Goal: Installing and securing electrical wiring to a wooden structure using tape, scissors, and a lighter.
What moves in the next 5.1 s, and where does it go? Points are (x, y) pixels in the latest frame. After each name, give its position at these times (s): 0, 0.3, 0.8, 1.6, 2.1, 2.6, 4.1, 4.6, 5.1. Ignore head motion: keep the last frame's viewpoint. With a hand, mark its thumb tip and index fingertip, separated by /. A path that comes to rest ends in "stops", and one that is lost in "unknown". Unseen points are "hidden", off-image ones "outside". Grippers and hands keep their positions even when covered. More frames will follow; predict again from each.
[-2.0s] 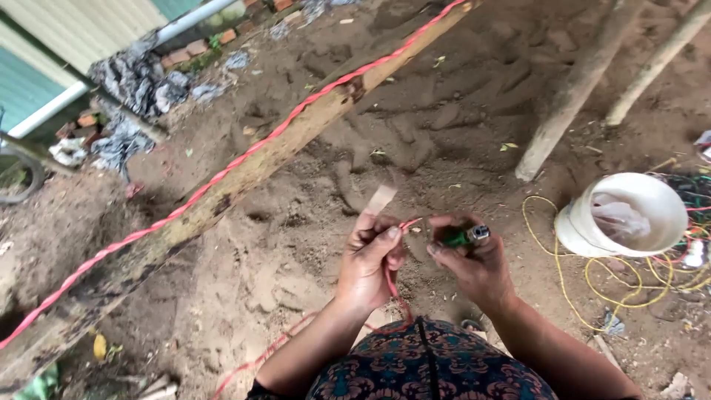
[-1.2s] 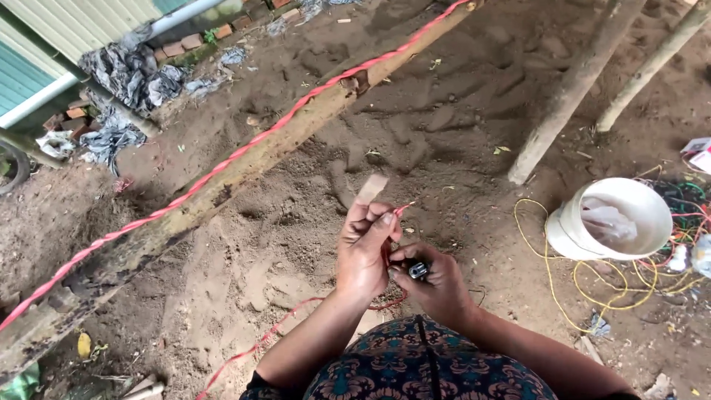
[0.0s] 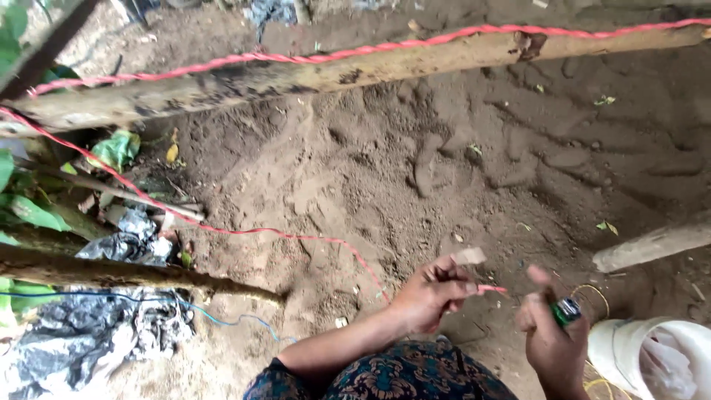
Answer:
green lighter: (564, 311) (485, 341) (462, 395) outside outside outside outside outside outside
red twisted electrical wire: (289, 236) (253, 266) (237, 284) outside outside outside outside outside outside
left hand: (472, 290)/(478, 257) (436, 315)/(429, 311) (413, 366)/(423, 331) outside outside outside outside outside/(505, 387) outside
right hand: (532, 299)/(527, 278) (458, 325)/(447, 315) (424, 378)/(425, 361) outside outside outside outside outside outside

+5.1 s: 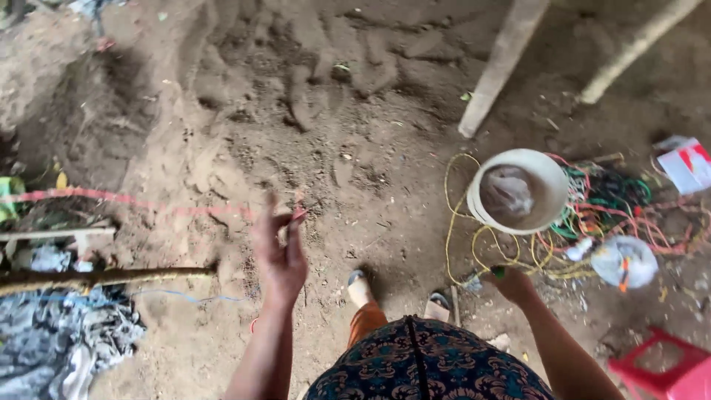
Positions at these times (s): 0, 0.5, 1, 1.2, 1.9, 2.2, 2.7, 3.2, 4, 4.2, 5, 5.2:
green lighter: (498, 272) (435, 176) (468, 165) (483, 112) (266, 77) (266, 107) (287, 107) (265, 134) (263, 133) (272, 138) (278, 131) (288, 129)
red twisted electrical wire: (183, 211) (33, 81) outside outside outside (24, 118) (76, 105) (41, 144) (48, 136) (51, 154) (51, 148) (54, 148)
left hand: (294, 222)/(267, 201) outside unknown
right hand: (484, 278)/(492, 281) (420, 180)/(427, 166) (452, 164)/(461, 162) (455, 104)/(457, 92) (245, 38)/(240, 40) (247, 69)/(253, 69) (255, 121)/(257, 111) (253, 104)/(249, 100) (253, 102)/(246, 100) (260, 108)/(262, 108) (269, 99)/(262, 95) (271, 106)/(269, 103)

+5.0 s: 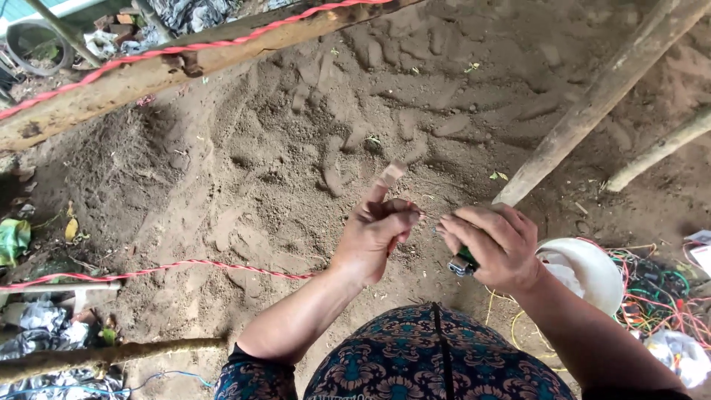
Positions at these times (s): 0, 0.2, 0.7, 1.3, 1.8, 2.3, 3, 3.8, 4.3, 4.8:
green lighter: (463, 262) (465, 257) (482, 271) (474, 226) (445, 271) (436, 277) (444, 251) (453, 237) (440, 227) (418, 237)
red twisted electrical wire: (211, 262) (212, 262) (213, 271) (217, 241) (214, 248) (209, 274) (213, 256) (203, 276) (200, 262) (178, 285)
left hand: (412, 221)/(399, 170) (413, 234)/(395, 167) (410, 251)/(395, 181) (412, 255)/(394, 178) (407, 252)/(378, 186) (388, 238)/(351, 185) (394, 246)/(390, 204) (385, 238)/(379, 178) (385, 254)/(362, 195) (370, 253)/(349, 193)
right hand: (450, 225)/(446, 222) (443, 229)/(442, 226) (452, 239)/(447, 234) (441, 246)/(440, 249) (425, 242)/(430, 246) (420, 252)/(428, 264) (432, 246)/(433, 253) (424, 245)/(424, 252) (413, 251)/(410, 256) (393, 256)/(398, 259)

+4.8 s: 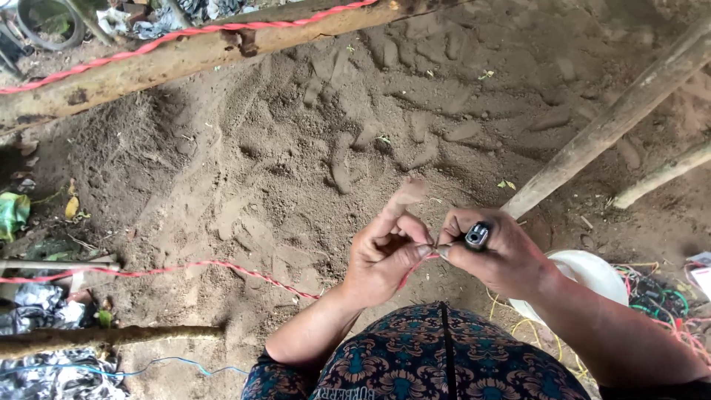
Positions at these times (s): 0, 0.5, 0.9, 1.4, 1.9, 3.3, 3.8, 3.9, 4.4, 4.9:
green lighter: (478, 236) (507, 235) (542, 236) (544, 314) outside outside outside outside (417, 391) outside
red twisted electrical wire: (233, 267) (257, 216) (249, 237) (274, 274) (284, 389) (101, 319) (113, 327) (115, 325) (109, 365) outside
left hand: (427, 248)/(413, 185) (422, 228)/(428, 184) (438, 245)/(444, 194) (473, 291)/(480, 226) outside/(511, 368) outside/(261, 349) outside/(291, 322) (336, 399)/(296, 322) (344, 385)/(342, 330) outside/(382, 365)
right hand: (448, 253)/(455, 256) (472, 246)/(477, 251) (494, 234)/(492, 226) (511, 292)/(516, 294) outside outside (358, 399)/outside (356, 399)/outside (380, 387)/(380, 398) outside

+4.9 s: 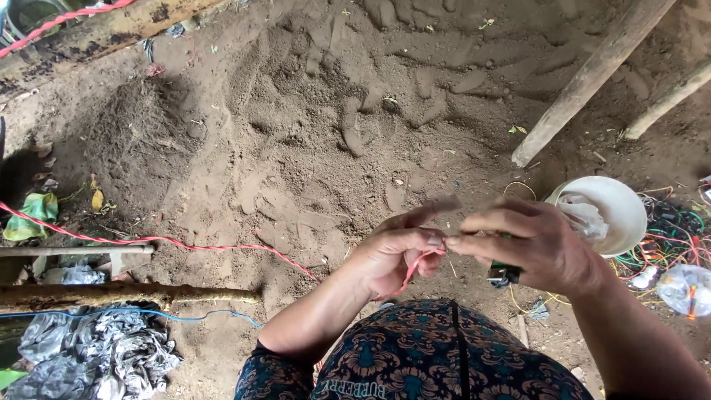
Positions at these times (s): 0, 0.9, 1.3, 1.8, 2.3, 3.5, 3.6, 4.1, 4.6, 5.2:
green lighter: (503, 272) (505, 267) (504, 221) (472, 263) (516, 214) (535, 260) (551, 227) (534, 289) (504, 309) (411, 297)
red twisted electrical wire: (217, 248) (226, 252) (231, 219) (209, 242) (246, 193) (240, 238) (241, 234) (220, 270) (206, 263) (181, 251)
left hand: (432, 245)/(456, 204) (425, 205)/(426, 175) (427, 217)/(419, 172) (422, 237)/(439, 194) (428, 228)/(409, 163) (470, 245)/(453, 168) (471, 242)/(451, 167) (465, 256)/(461, 191) (443, 262)/(454, 210) (387, 267)/(381, 255)
right hand: (468, 247)/(456, 244) (479, 240)/(482, 233) (461, 226)/(464, 232) (445, 230)/(443, 221) (470, 218)/(461, 204) (499, 237)/(501, 240) (502, 246)/(506, 250) (498, 257)/(501, 260) (477, 270)/(481, 261) (402, 268)/(404, 277)

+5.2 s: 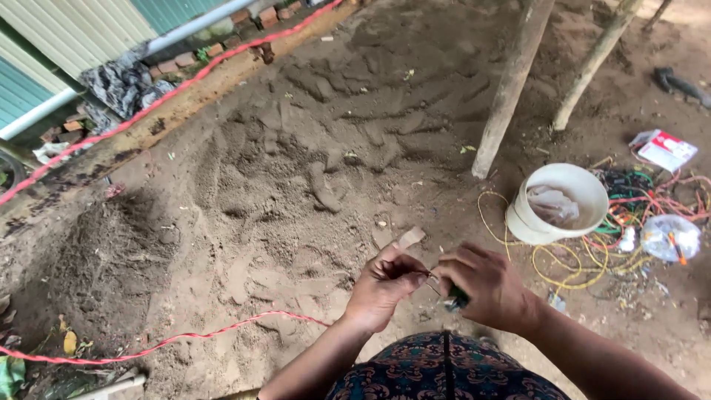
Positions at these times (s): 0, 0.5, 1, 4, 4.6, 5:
green lighter: (457, 298) (507, 324) (614, 351) hidden (368, 71) (482, 147)
red twisted electrical wire: (228, 327) (269, 330) (390, 334) (117, 103) (108, 101) (192, 58)
left hand: (423, 281)/(414, 271) (457, 318)/(452, 283) (571, 386)/(586, 350) (207, 70)/(186, 48) (217, 76)/(182, 30) (210, 69)/(178, 19)
right hand: (438, 275)/(444, 281) (476, 322)/(477, 316) (585, 380)/(605, 395) (382, 77)/(380, 69) (344, 82)/(336, 48) (469, 154)/(465, 140)

